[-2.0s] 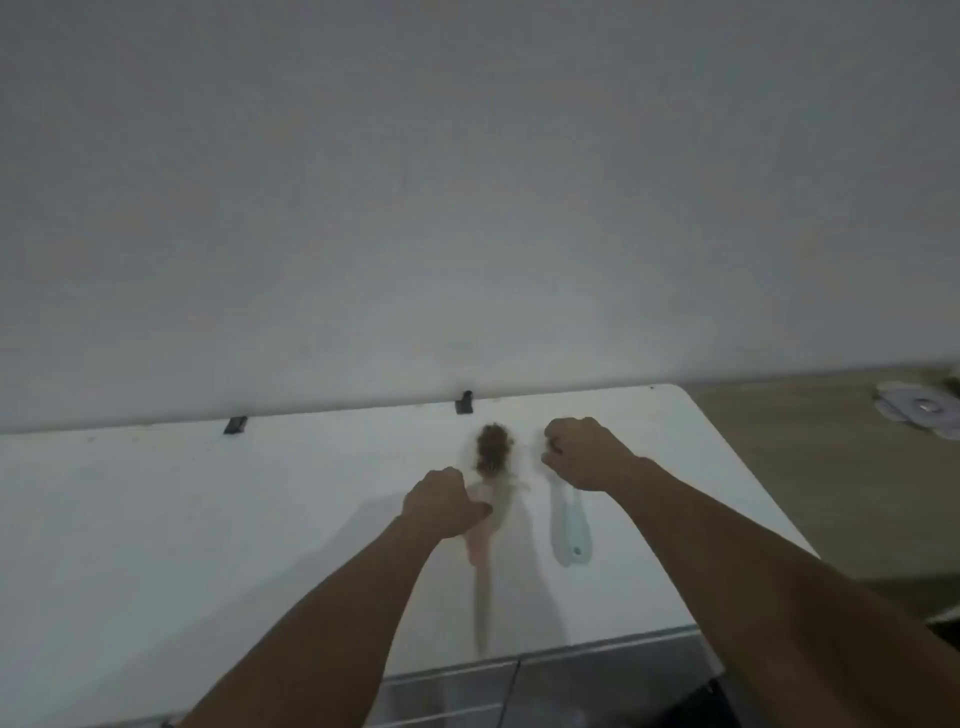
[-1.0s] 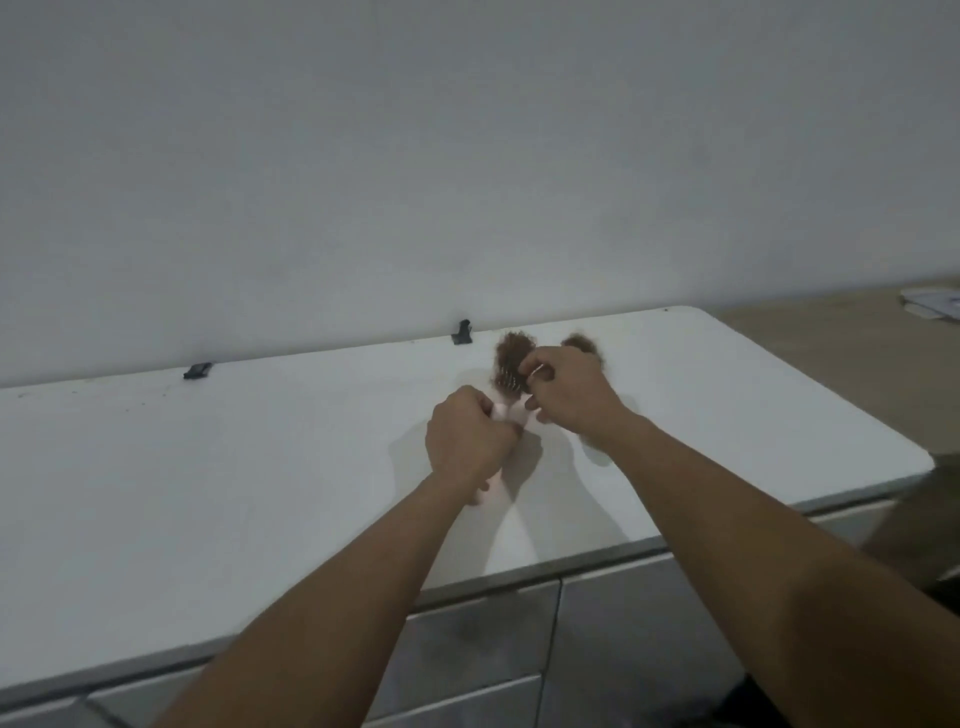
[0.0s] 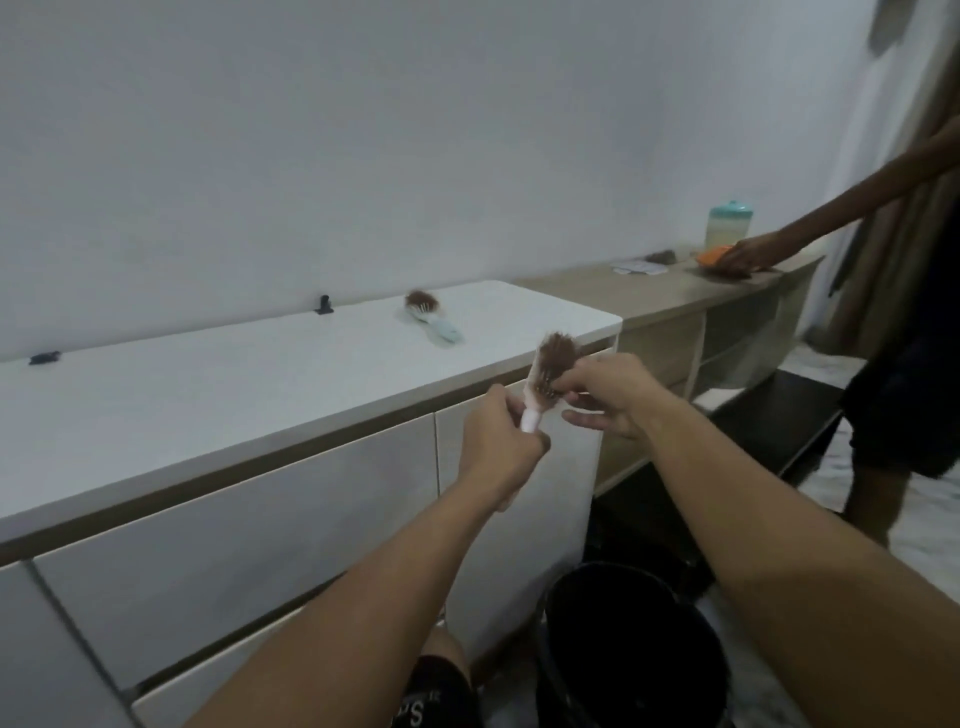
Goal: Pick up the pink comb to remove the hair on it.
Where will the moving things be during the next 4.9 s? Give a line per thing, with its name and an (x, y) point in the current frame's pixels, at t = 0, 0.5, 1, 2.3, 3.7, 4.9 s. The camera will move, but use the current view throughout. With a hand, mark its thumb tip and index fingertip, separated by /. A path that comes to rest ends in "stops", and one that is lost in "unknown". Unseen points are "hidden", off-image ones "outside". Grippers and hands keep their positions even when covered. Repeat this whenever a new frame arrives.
pink hairbrush: (533, 416) (577, 526) (597, 600) (591, 607) (580, 601) (576, 598)
clump of brown hair: (554, 365) (605, 487) (622, 560) (620, 588) (614, 585) (608, 584)
left hand: (543, 442)/(528, 420) (585, 551)/(572, 531) (617, 619)/(601, 600) (607, 587)/(599, 610) (605, 589)/(589, 613) (600, 586)/(587, 611)
right hand: (556, 393)/(562, 379) (614, 507)/(613, 475) (629, 574)/(620, 555) (627, 582)/(627, 564) (619, 558)/(616, 552) (628, 565)/(623, 557)

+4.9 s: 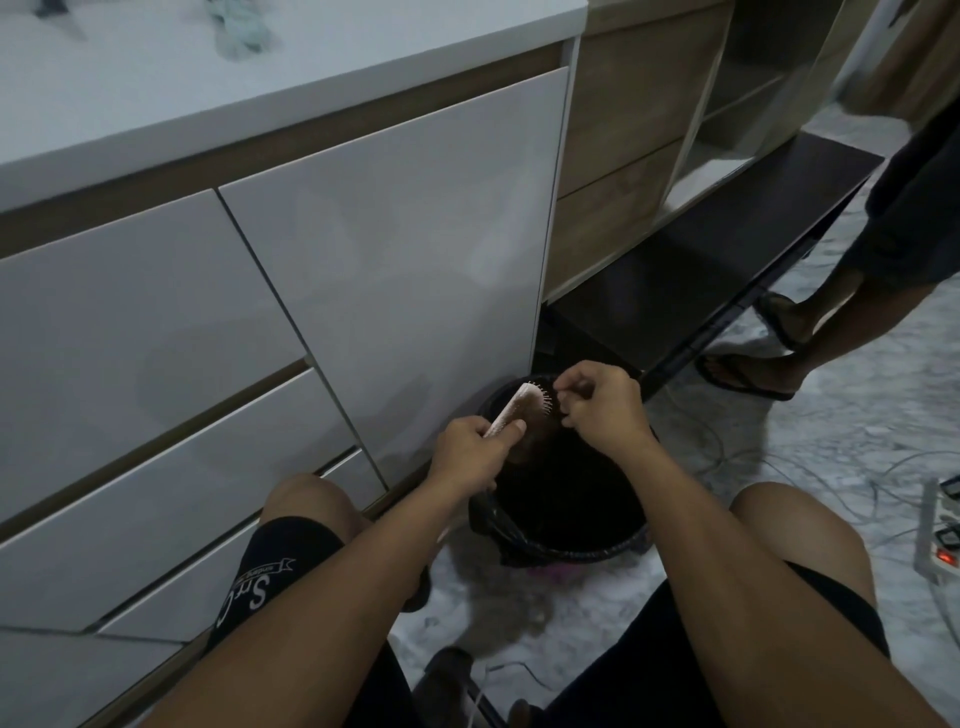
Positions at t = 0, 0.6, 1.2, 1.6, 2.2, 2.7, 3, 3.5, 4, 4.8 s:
pink hairbrush: (492, 435) (487, 449) (490, 442) (491, 439) (495, 433) (487, 426) (487, 421) (490, 417) (491, 407) (505, 399)
left hand: (523, 420)/(504, 449) (506, 416)/(506, 445) (512, 406)/(502, 444) (516, 406)/(508, 442) (519, 410)/(502, 441) (510, 406)/(492, 444) (510, 405)/(488, 444) (515, 398)/(495, 433) (519, 387)/(496, 426) (530, 381)/(514, 413)
right hand: (561, 393)/(554, 386) (560, 389)/(551, 379) (562, 389)/(553, 382) (535, 410)/(529, 390) (538, 427)/(526, 376) (555, 412)/(541, 385) (547, 406)/(540, 400) (530, 425)/(529, 399) (547, 418)/(545, 405) (542, 422)/(544, 385)

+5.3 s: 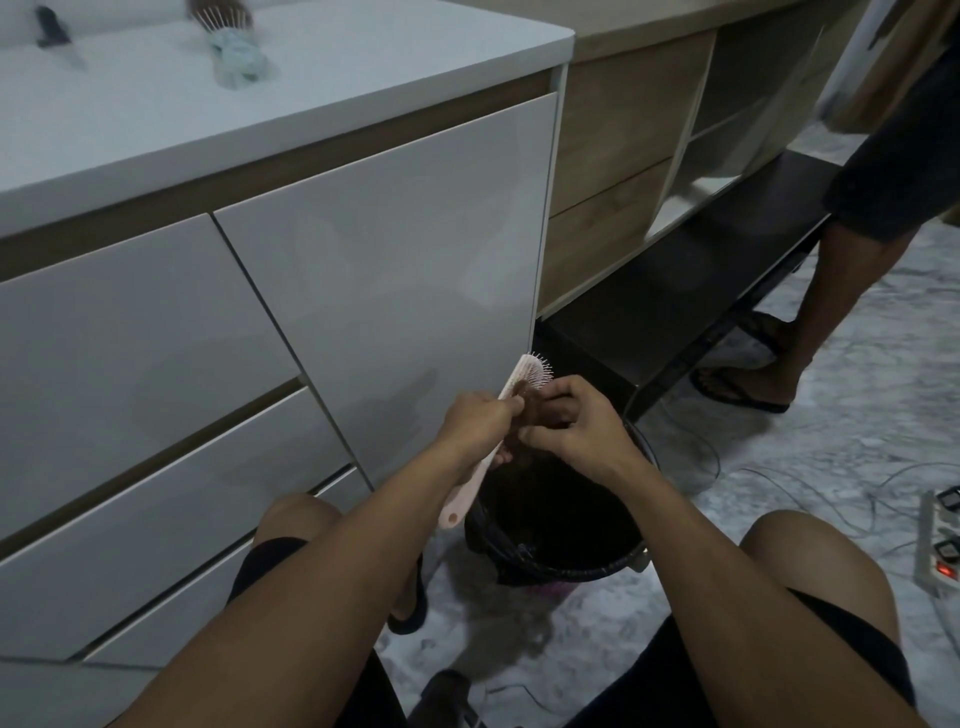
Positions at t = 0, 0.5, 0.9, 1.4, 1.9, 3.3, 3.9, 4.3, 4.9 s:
pink hairbrush: (498, 432) (498, 427) (505, 433) (500, 425) (492, 418) (495, 429) (509, 414) (491, 409) (518, 420)
clump of brown hair: (531, 420) (539, 433) (548, 440) (535, 444) (531, 439) (531, 448) (539, 446) (560, 450) (530, 456)
left hand: (519, 399)/(515, 420) (517, 388)/(515, 420) (524, 398)/(518, 429) (541, 390)/(516, 431) (519, 387)/(507, 430) (513, 403)/(516, 419) (526, 387)/(530, 406) (502, 376)/(502, 393) (516, 407)/(526, 414)
right hand: (520, 438)/(537, 398) (551, 419)/(553, 395) (554, 406)/(552, 403) (539, 415)/(534, 407) (538, 421)/(546, 405) (526, 425)/(526, 381) (524, 430)/(545, 412) (554, 423)/(559, 420) (534, 424)/(548, 417)

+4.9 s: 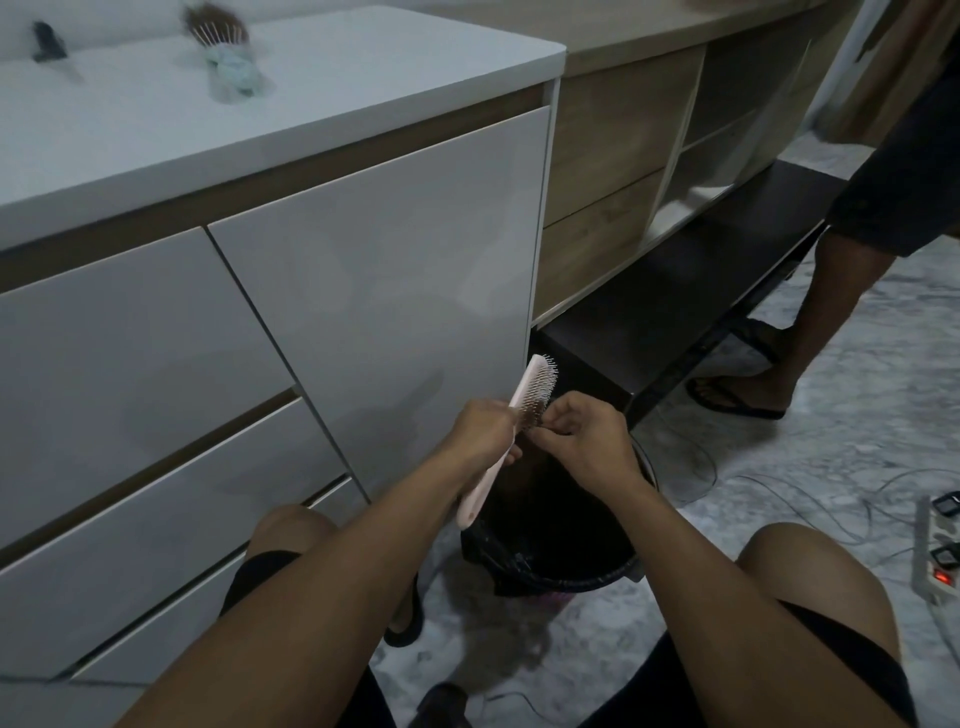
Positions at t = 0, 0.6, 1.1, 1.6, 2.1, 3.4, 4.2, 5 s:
pink hairbrush: (513, 429) (515, 433) (515, 431) (514, 431) (510, 430) (502, 433) (502, 445) (516, 451)
clump of brown hair: (525, 465) (528, 468) (533, 462) (541, 446) (552, 457) (569, 467) (547, 515) hidden
left hand: (511, 416)/(521, 423) (510, 417)/(522, 426) (511, 416)/(521, 425) (508, 415)/(525, 419) (506, 411)/(518, 424) (510, 411)/(507, 428) (520, 425)/(514, 437) (518, 446)/(523, 444)
right hand: (529, 434)/(543, 426) (535, 428)/(535, 420) (531, 430)/(534, 410) (536, 428)/(544, 413) (557, 416)/(562, 405) (568, 428)/(566, 418) (566, 469)/(557, 447) (584, 402)/(579, 405)

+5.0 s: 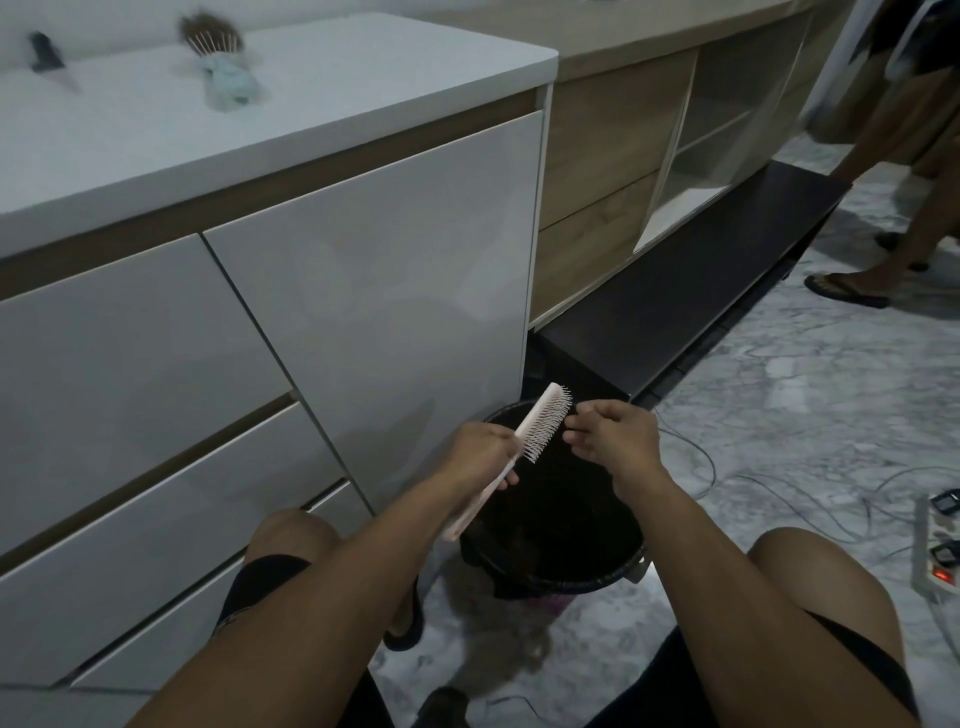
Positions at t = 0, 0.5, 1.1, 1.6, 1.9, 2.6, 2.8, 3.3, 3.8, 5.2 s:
pink hairbrush: (513, 453) (513, 447) (516, 455) (509, 445) (512, 452) (507, 456) (513, 460) (513, 452) (519, 463) (470, 389)
left hand: (515, 448)/(520, 447) (508, 474)/(531, 433) (502, 479)/(536, 441) (510, 457)/(524, 436) (506, 451)/(521, 444) (500, 457)/(522, 450) (505, 462)/(530, 450) (517, 456)/(534, 430) (520, 473)/(538, 437) (468, 411)/(480, 392)
right hand: (580, 405)/(576, 407) (558, 415)/(568, 412) (566, 414)/(572, 420) (532, 431)/(550, 384) (536, 430)/(539, 408) (565, 398)/(570, 391) (595, 384)/(587, 396) (536, 422)/(544, 408) (573, 402)/(572, 402) (523, 348)/(534, 326)

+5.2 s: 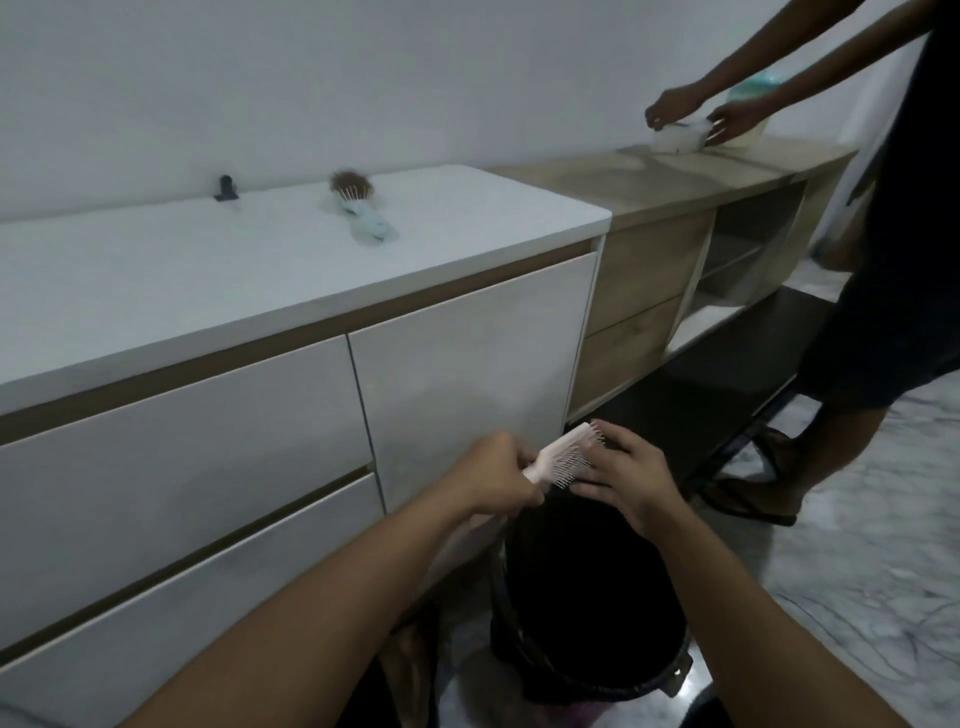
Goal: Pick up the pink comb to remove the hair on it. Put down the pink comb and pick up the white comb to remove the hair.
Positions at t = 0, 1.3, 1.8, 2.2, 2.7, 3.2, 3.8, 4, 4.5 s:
pink hairbrush: (531, 476) (238, 220) (258, 233) stops
white and mint hairbrush: (360, 209) (364, 211) (366, 217) (374, 223) (468, 303) (527, 416) (514, 506) (514, 520) (521, 521)
left hand: (535, 495)/(543, 480) (231, 232)/(214, 222) (250, 211)/(236, 216) (323, 176)/(316, 202) (474, 234)/(462, 250) (542, 356)/(550, 365) (547, 455)/(546, 472) (548, 476)/(547, 486) (550, 487)/(537, 519)
right hand: (580, 443)/(587, 425) (358, 210)/(359, 210) (346, 211)/(364, 204) (355, 222)/(381, 205) (490, 279)/(499, 276) (564, 358)/(565, 349) (569, 453)/(580, 445) (567, 472)/(576, 465) (556, 493)/(568, 483)

